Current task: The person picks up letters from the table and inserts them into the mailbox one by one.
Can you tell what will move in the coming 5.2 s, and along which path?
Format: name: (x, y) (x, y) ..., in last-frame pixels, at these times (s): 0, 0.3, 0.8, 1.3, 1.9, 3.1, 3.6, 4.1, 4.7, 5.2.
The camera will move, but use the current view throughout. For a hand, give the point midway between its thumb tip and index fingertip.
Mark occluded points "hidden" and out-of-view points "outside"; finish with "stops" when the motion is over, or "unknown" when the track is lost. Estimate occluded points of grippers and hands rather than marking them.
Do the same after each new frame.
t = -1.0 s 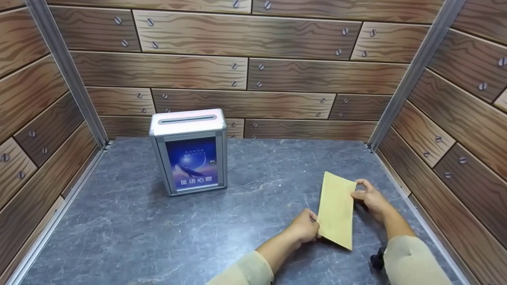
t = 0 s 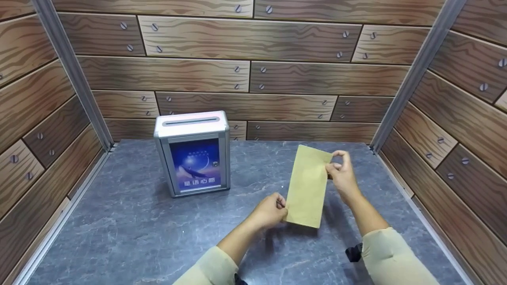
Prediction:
tan paper envelope: (307, 187) (298, 188) (282, 187) (272, 187) (264, 186) (255, 174) (242, 163) (230, 140) (213, 102) (198, 96)
left hand: (292, 212) (284, 215) (275, 213) (265, 178) (255, 157) (244, 156) (229, 144) (215, 127) (198, 95) (182, 90)
right hand: (333, 163) (323, 161) (309, 159) (300, 157) (293, 154) (281, 149) (270, 145) (258, 123) (247, 88) (232, 83)

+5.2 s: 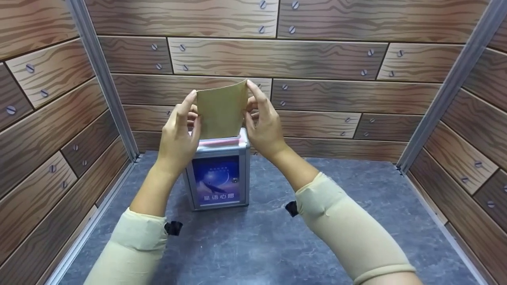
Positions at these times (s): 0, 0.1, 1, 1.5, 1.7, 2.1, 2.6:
tan paper envelope: (221, 116) (220, 117) (217, 129) (216, 131) (217, 132) (217, 133) (217, 136)
left hand: (206, 110) (206, 111) (206, 125) (207, 130) (207, 131) (208, 134) (209, 140)
right hand: (255, 103) (253, 105) (243, 121) (242, 127) (241, 129) (243, 133) (242, 139)

